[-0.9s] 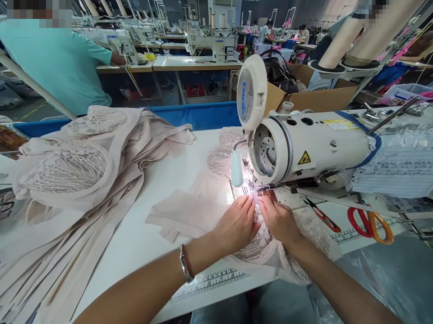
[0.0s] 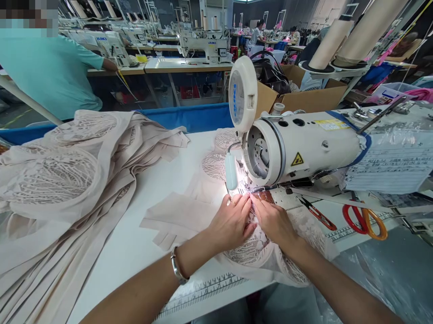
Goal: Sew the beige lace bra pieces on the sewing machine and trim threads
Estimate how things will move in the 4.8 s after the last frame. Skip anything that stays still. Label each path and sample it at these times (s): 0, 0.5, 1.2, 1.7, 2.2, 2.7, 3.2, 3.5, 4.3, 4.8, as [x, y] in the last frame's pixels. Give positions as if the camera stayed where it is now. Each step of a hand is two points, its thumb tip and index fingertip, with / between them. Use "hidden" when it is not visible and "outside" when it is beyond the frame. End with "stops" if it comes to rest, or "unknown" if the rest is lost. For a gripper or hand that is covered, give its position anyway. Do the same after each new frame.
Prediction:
beige lace bra: [260, 247] [261, 246] [259, 240] [254, 232] [254, 229] [255, 225] [254, 221] [253, 218] [255, 216] [254, 212]
left hand: [255, 222]/[253, 199] [255, 219]/[250, 198] [247, 222]/[252, 213] [252, 219]/[246, 211] [252, 218]/[249, 221] [257, 223]/[248, 219] [260, 227]/[251, 207] [257, 223]/[250, 203] [257, 221]/[249, 209] [253, 215]/[250, 203]
right hand: [258, 204]/[250, 196] [258, 203]/[250, 195] [258, 202]/[250, 199] [257, 201]/[250, 200] [266, 209]/[270, 214] [261, 205]/[252, 196] [261, 202]/[251, 199] [263, 200]/[247, 198] [271, 207]/[253, 200] [270, 201]/[259, 196]

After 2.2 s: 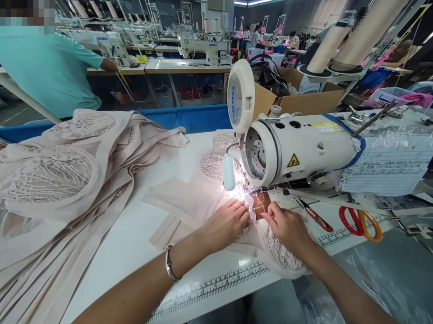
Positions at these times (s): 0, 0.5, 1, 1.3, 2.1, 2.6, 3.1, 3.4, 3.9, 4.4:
beige lace bra: [252, 229] [252, 226] [251, 222] [250, 218] [252, 217] [251, 213] [249, 208] stops
beige lace bra: [214, 156] [214, 156] [214, 156] [214, 156] [214, 156] [214, 156] [214, 156] [214, 156] [193, 158] [164, 162]
red and black thread snips: [315, 216] [315, 216] [315, 216] [315, 216] [315, 216] [315, 216] [315, 216] [320, 218] [329, 223] [202, 211]
left hand: [249, 219]/[246, 222] [254, 224]/[246, 220] [257, 228]/[249, 208] [255, 224]/[248, 204] [254, 222]/[247, 210] [251, 216]/[248, 204] [249, 213]/[246, 198] [238, 201]/[241, 193] unknown
right hand: [264, 210]/[267, 215] [259, 206]/[249, 197] [259, 203]/[249, 200] [261, 201]/[245, 199] [268, 208]/[251, 201] [268, 202]/[256, 197] [266, 201]/[251, 198] [276, 199]/[265, 196] [332, 226]/[328, 223] [196, 197]/[198, 212]

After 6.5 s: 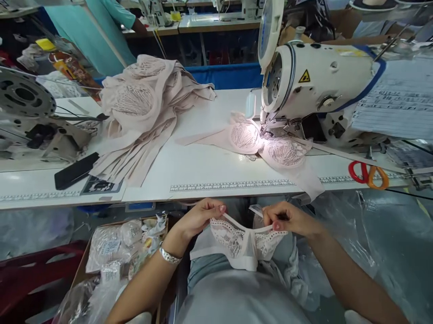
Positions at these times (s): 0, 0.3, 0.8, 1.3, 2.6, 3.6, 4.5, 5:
beige lace bra: [248, 244] [250, 247] [242, 244] [265, 223] [254, 215] [262, 228] [261, 232] [260, 228]
red and black thread snips: [281, 217] [283, 205] [277, 234] [279, 238] [302, 215] [286, 216] [292, 214] [279, 215]
left hand: [229, 207]/[217, 220] [227, 206]/[215, 216] [246, 198]/[238, 202] [263, 228]/[262, 223] [226, 204]/[224, 206] [258, 219]/[250, 227] [267, 217]/[260, 222] [266, 215]/[258, 216]
right hand: [274, 225]/[285, 226] [274, 207]/[282, 215] [264, 246]/[274, 248] [267, 228]/[262, 237] [285, 211]/[287, 218] [269, 215]/[271, 221] [278, 206]/[280, 222] [265, 212]/[264, 217]

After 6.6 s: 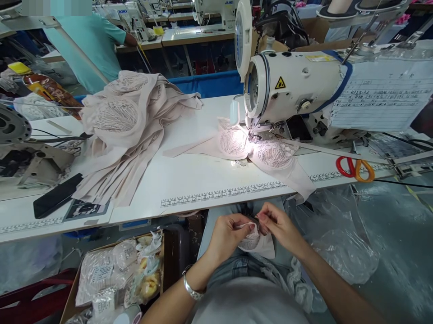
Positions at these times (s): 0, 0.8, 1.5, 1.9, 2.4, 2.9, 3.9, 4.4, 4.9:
beige lace bra: [255, 238] [251, 230] [245, 222] [243, 228] [194, 242] [183, 223] [185, 219] [204, 207] [189, 218]
red and black thread snips: [271, 220] [313, 228] [279, 217] [262, 237] [250, 207] [217, 197] [228, 211] stops
left hand: [258, 224]/[255, 230] [224, 223]/[222, 229] [229, 228]/[229, 223] [238, 232]/[238, 231] [170, 224]/[167, 237] [152, 205]/[155, 203] [152, 202]/[154, 203] unknown
right hand: [259, 212]/[261, 221] [296, 219]/[293, 224] [266, 211]/[262, 207] [255, 223]/[250, 232] [236, 207]/[240, 215] [219, 196]/[219, 198] [235, 200]/[219, 195] [227, 205]/[219, 194] [228, 203]/[220, 195]

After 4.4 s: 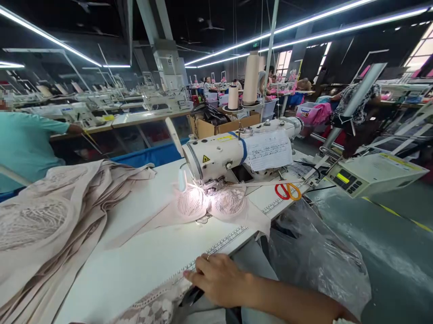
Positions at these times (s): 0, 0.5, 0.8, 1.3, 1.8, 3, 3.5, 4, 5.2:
beige lace bra: [166, 304] outside outside [208, 306] [210, 305] hidden hidden [218, 288] hidden
red and black thread snips: [196, 293] [195, 294] [197, 293] [236, 257] [213, 229] [219, 247] [223, 263] [235, 301] [226, 202]
right hand: [196, 283]/[183, 273] [196, 280]/[185, 273] [198, 275]/[186, 276] [232, 243]/[227, 247] [216, 223]/[210, 219] [224, 241]/[208, 227] [220, 257]/[215, 250] [228, 298]/[230, 297] [229, 200]/[211, 199]

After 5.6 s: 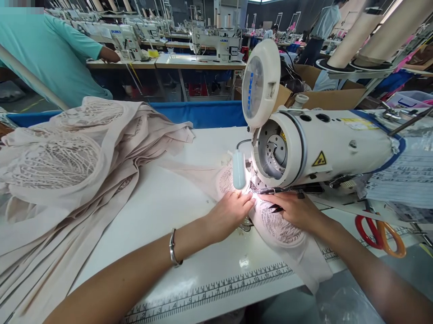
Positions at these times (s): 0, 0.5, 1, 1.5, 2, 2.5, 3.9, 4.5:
beige lace bra: [256, 205] [254, 205] [252, 204] [252, 202] [253, 203] [253, 206] [248, 209] [237, 204]
red and black thread snips: [277, 209] [274, 212] [271, 211] [270, 205] [272, 195] [275, 208] [279, 207] [274, 215]
left hand: [241, 206]/[252, 202] [238, 203]/[251, 202] [243, 199]/[251, 200] [240, 196]/[251, 197] [244, 200]/[250, 200] [256, 223]/[257, 201] [255, 217]/[258, 221] [254, 212]/[251, 214]
right hand: [280, 207]/[258, 196] [280, 208]/[256, 197] [278, 209]/[258, 198] [271, 206]/[268, 202] [265, 202]/[263, 192] [281, 205]/[258, 197] [281, 207]/[262, 199] [279, 205]/[261, 206]

